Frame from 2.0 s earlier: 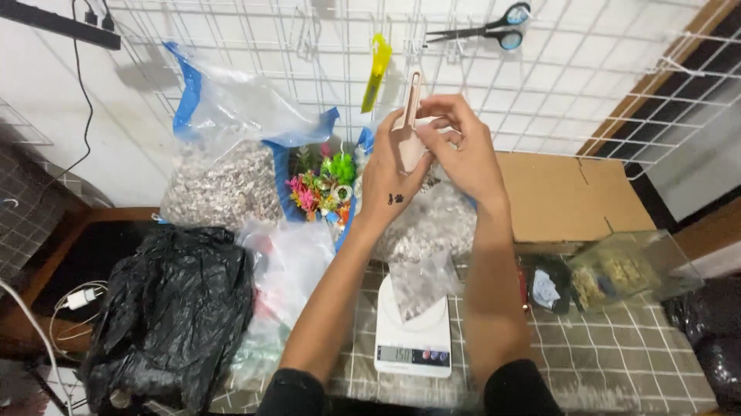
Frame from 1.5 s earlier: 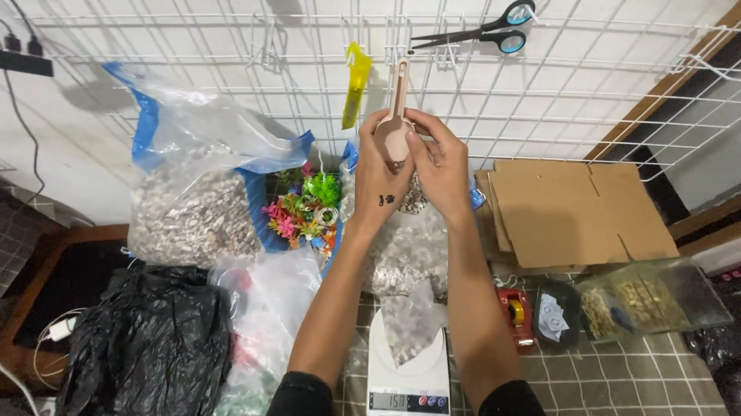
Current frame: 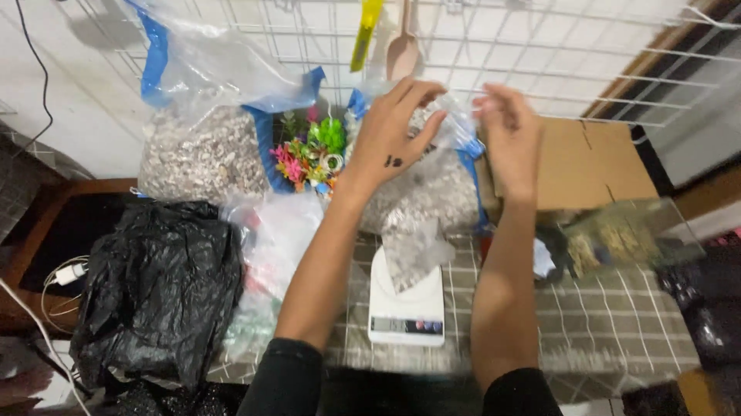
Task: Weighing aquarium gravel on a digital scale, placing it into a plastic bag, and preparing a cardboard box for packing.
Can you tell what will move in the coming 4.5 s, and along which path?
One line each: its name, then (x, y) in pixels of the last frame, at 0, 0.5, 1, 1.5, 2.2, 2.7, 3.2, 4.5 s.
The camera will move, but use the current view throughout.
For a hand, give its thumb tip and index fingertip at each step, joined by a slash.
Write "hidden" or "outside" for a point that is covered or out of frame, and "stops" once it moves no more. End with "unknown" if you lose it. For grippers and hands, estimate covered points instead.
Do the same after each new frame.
small clear bag of gravel: (415, 257) (413, 261) (404, 237) (406, 212) (421, 235) (421, 213) (417, 232) (417, 214)
left hand: (446, 112)/(446, 93) (431, 255)/(425, 223) (390, 209)/(382, 200) (389, 210)/(383, 198) (412, 212)/(421, 204) (380, 194)/(391, 185) (392, 220)/(405, 215) (397, 214)/(406, 218)
right hand: (488, 103)/(484, 89) (455, 188)/(446, 182) (466, 203)/(417, 190) (416, 212)/(421, 198) (419, 212)/(417, 207) (451, 197)/(429, 176) (433, 205)/(421, 180) (418, 215)/(419, 221)

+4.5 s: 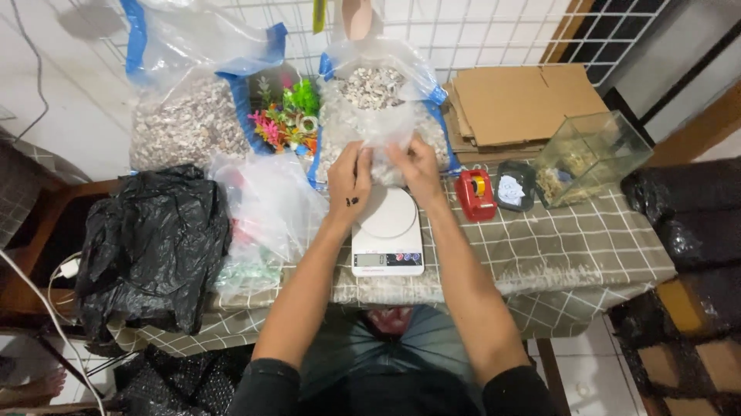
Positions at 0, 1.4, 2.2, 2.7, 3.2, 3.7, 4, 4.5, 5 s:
small clear bag of gravel: (386, 150) (380, 187) (315, 205) (337, 211) (367, 159) (392, 164) (386, 185) (381, 185) (390, 185)
left hand: (366, 149)/(376, 155) (380, 164)/(379, 178) (288, 130)/(295, 120) (351, 166)/(352, 168) (326, 143)/(327, 146) (335, 131)/(337, 134) (369, 176)/(381, 153) (359, 149)/(364, 146) (367, 158)/(373, 151)
right hand: (382, 143)/(385, 151) (418, 134)/(420, 121) (434, 121)/(427, 116) (406, 135)/(398, 133) (378, 158)/(371, 156) (400, 143)/(403, 157) (382, 161)/(387, 173) (374, 170)/(378, 180) (394, 159)/(399, 173)

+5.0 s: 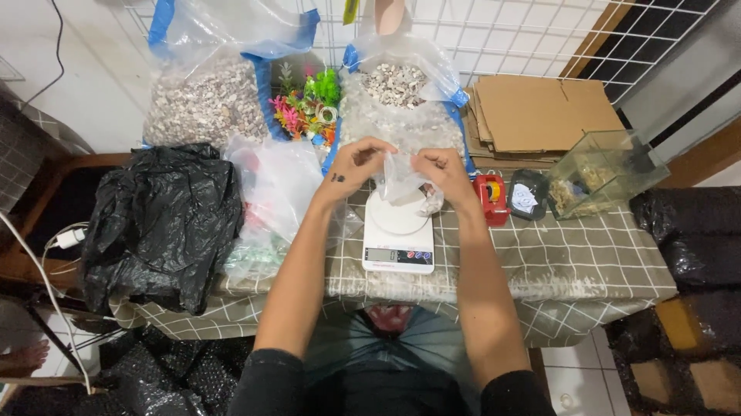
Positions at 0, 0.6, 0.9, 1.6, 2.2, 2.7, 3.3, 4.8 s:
small clear bag of gravel: (406, 183) (405, 165) (417, 150) (415, 193) (417, 178) (394, 190) (406, 176) (401, 169)
left hand: (387, 152)/(394, 147) (371, 136)/(372, 127) (397, 151)/(392, 133) (378, 143)/(373, 163) (376, 135)/(381, 139) (343, 142)/(349, 140) (370, 127)/(370, 143) (383, 154)/(391, 129)
right hand: (412, 156)/(415, 171) (408, 154)/(410, 164) (430, 131)/(425, 145) (399, 165)/(398, 176) (411, 151)/(403, 164) (403, 167)/(395, 176) (414, 152)/(410, 152) (461, 130)/(449, 138)

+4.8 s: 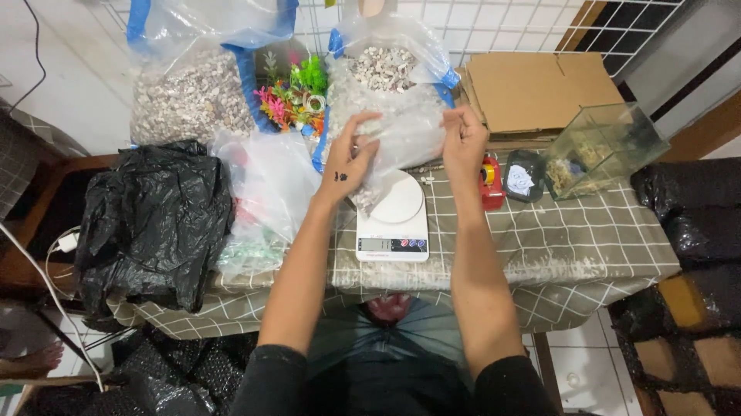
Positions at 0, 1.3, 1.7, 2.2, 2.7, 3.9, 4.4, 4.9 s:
small clear bag of gravel: (391, 156) (391, 179) (390, 169) (390, 178) (321, 115) (383, 116) (385, 116) (381, 123)
left hand: (372, 142)/(378, 116) (386, 151)/(392, 168) (381, 144)/(383, 167) (388, 149)/(388, 171) (288, 129)/(302, 122) (374, 129)/(373, 146) (362, 122)/(364, 132) (359, 125)/(358, 125)
right hand: (450, 113)/(438, 122) (421, 130)/(425, 120) (458, 110)/(465, 102) (423, 132)/(422, 120) (422, 129)/(403, 112) (397, 126)/(400, 130) (400, 122)/(393, 124) (398, 127)/(391, 121)

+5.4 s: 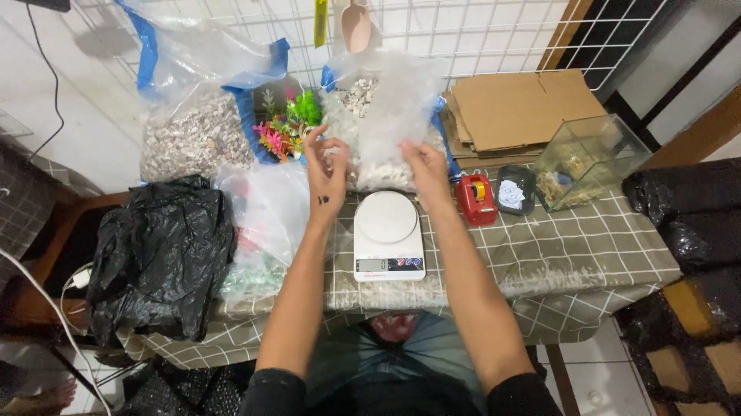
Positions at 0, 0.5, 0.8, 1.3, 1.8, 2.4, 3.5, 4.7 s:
small clear bag of gravel: (391, 139) (387, 147) (391, 151) (382, 163) (371, 162) (381, 160) (378, 166) (397, 168)
left hand: (337, 153)/(326, 128) (384, 186)/(394, 163) (385, 181)/(386, 168) (385, 170)/(373, 167) (379, 160)/(367, 163) (372, 162)/(370, 150) (371, 166)/(352, 130) (381, 181)/(391, 159)
right hand: (404, 146)/(401, 143) (392, 156)/(395, 140) (396, 148)/(402, 135) (378, 172)/(384, 154) (403, 146)/(388, 160) (400, 155)/(400, 140) (393, 155)/(391, 142) (411, 143)/(415, 141)

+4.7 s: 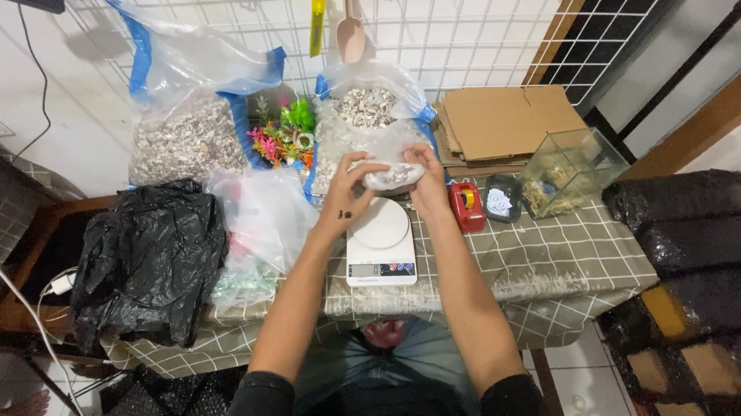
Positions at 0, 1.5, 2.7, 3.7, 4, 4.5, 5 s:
small clear bag of gravel: (393, 174) (377, 209) (377, 223) stops
single black plastic bag: (153, 255) (153, 255) (153, 255) (156, 216) (302, 150) (379, 169) (350, 173)
left hand: (376, 187)/(387, 166) (373, 213)/(372, 210) (153, 268)/(123, 247) (135, 275)/(127, 255) (167, 262)/(163, 248) (383, 181)/(378, 136) (315, 156)/(318, 142)
right hand: (405, 151)/(409, 148) (383, 196)/(383, 195) (153, 249)/(133, 224) (211, 176)/(194, 157) (367, 125)/(353, 107) (424, 142)/(410, 129) (356, 184)/(362, 152)

